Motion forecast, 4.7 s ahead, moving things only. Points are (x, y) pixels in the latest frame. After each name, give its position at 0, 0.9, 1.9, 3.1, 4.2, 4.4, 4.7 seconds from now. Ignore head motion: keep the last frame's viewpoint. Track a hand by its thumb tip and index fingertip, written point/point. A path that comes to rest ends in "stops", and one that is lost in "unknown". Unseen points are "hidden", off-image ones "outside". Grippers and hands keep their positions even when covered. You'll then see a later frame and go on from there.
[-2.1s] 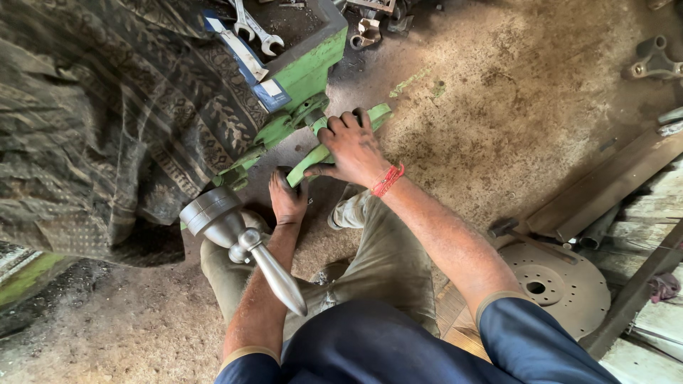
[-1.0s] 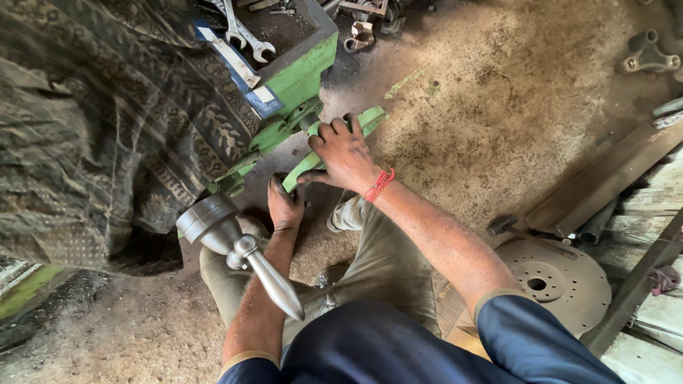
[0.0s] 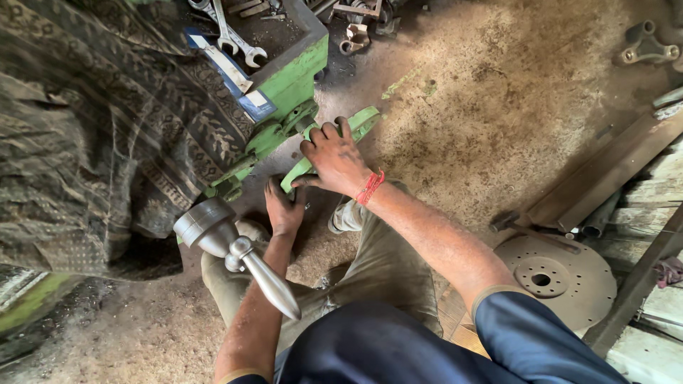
right hand: (299, 190)/(311, 149) (318, 171)/(329, 133) (315, 174)/(331, 132) (313, 176)/(331, 132) (310, 178)/(328, 137) stops

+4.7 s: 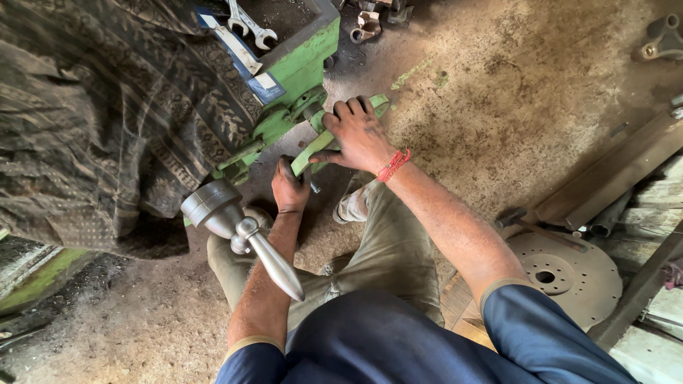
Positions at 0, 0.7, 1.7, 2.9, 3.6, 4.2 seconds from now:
right hand: (314, 165)/(332, 124) (312, 165)/(329, 125) (307, 170)/(325, 126) (306, 173)/(326, 130) (305, 174)/(322, 130) (305, 173)/(320, 131)

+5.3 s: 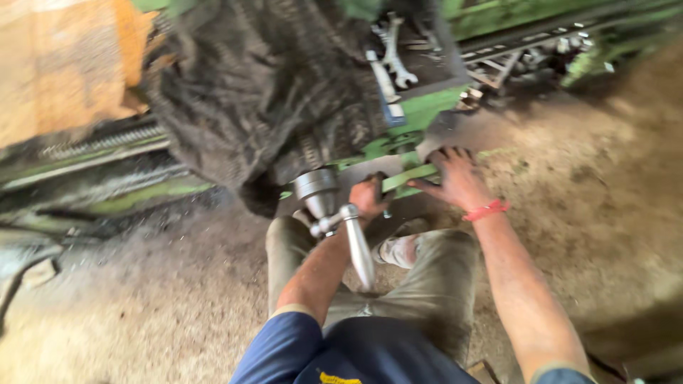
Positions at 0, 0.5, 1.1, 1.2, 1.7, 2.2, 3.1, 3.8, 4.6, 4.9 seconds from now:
right hand: (410, 185)/(431, 158) (407, 181)/(431, 158) (404, 182)/(428, 157) (404, 182)/(428, 156) (406, 186)/(431, 160) (401, 191)/(427, 167) (396, 197)/(424, 168) stops

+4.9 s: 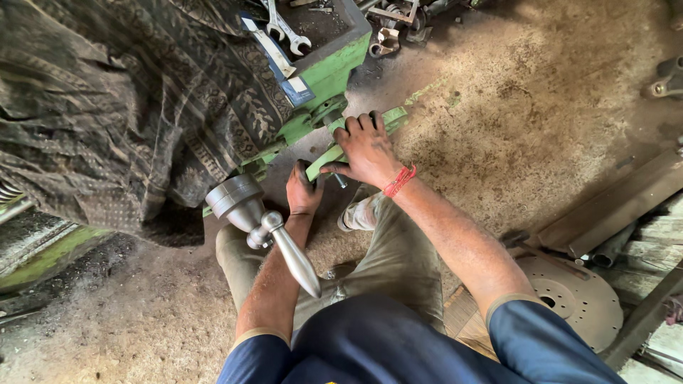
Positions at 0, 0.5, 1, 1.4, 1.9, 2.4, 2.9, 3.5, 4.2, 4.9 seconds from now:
left hand: (322, 174)/(309, 166) (322, 175)/(308, 167) (322, 175)/(309, 167) (323, 175)/(310, 167) (324, 176)/(311, 165) (326, 170)/(317, 157) (326, 169)/(314, 157) (325, 165)/(315, 156) (322, 164)/(311, 152) (320, 171)/(313, 157)
right hand: (324, 174)/(345, 137) (322, 175)/(342, 138) (321, 177)/(342, 140) (321, 177)/(342, 139) (320, 176)/(338, 139) (320, 177)/(338, 142) (327, 168)/(336, 134) (331, 160)/(345, 125) (329, 161)/(342, 125) (327, 165)/(341, 127)

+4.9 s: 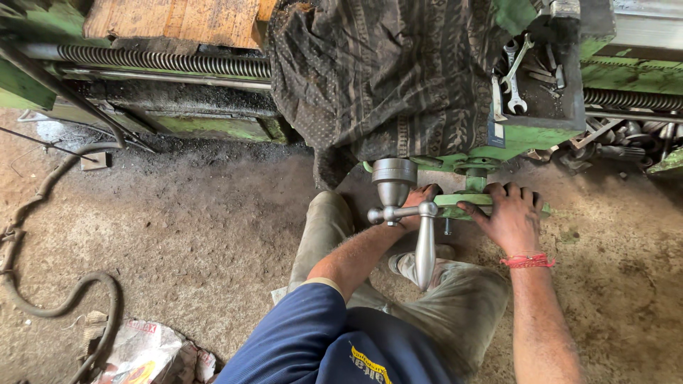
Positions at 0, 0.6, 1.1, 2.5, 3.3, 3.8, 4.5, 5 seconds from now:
right hand: (460, 208)/(492, 189) (460, 207)/(492, 189) (455, 215)/(488, 198) (449, 206)/(483, 192) (445, 206)/(481, 193) (445, 205)/(481, 192) (444, 209)/(478, 196) (442, 213)/(473, 198)

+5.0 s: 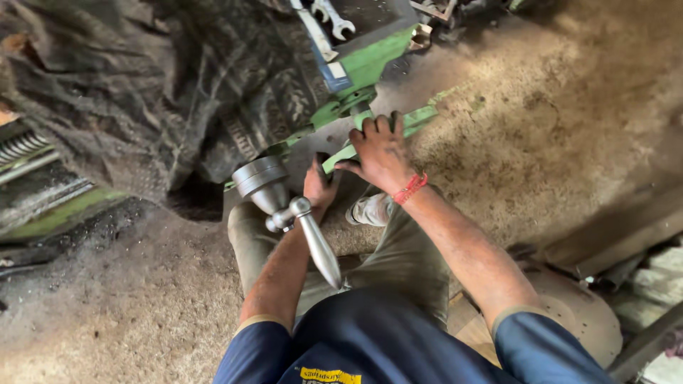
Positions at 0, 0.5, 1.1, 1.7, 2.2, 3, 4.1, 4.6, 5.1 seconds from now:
left hand: (340, 170)/(328, 155) (347, 166)/(345, 142) (346, 162)/(333, 139) (344, 160)/(334, 141) (344, 160)/(333, 142) (342, 160)/(331, 146) (340, 170)/(320, 148) (336, 170)/(320, 153) (337, 170)/(324, 156)
right hand: (338, 168)/(358, 137) (344, 170)/(357, 137) (351, 157)/(365, 125) (351, 152)/(373, 121) (351, 153)/(372, 120) (347, 154)/(371, 121) (347, 163)/(368, 131) (343, 168)/(365, 134) (341, 170)/(365, 133)

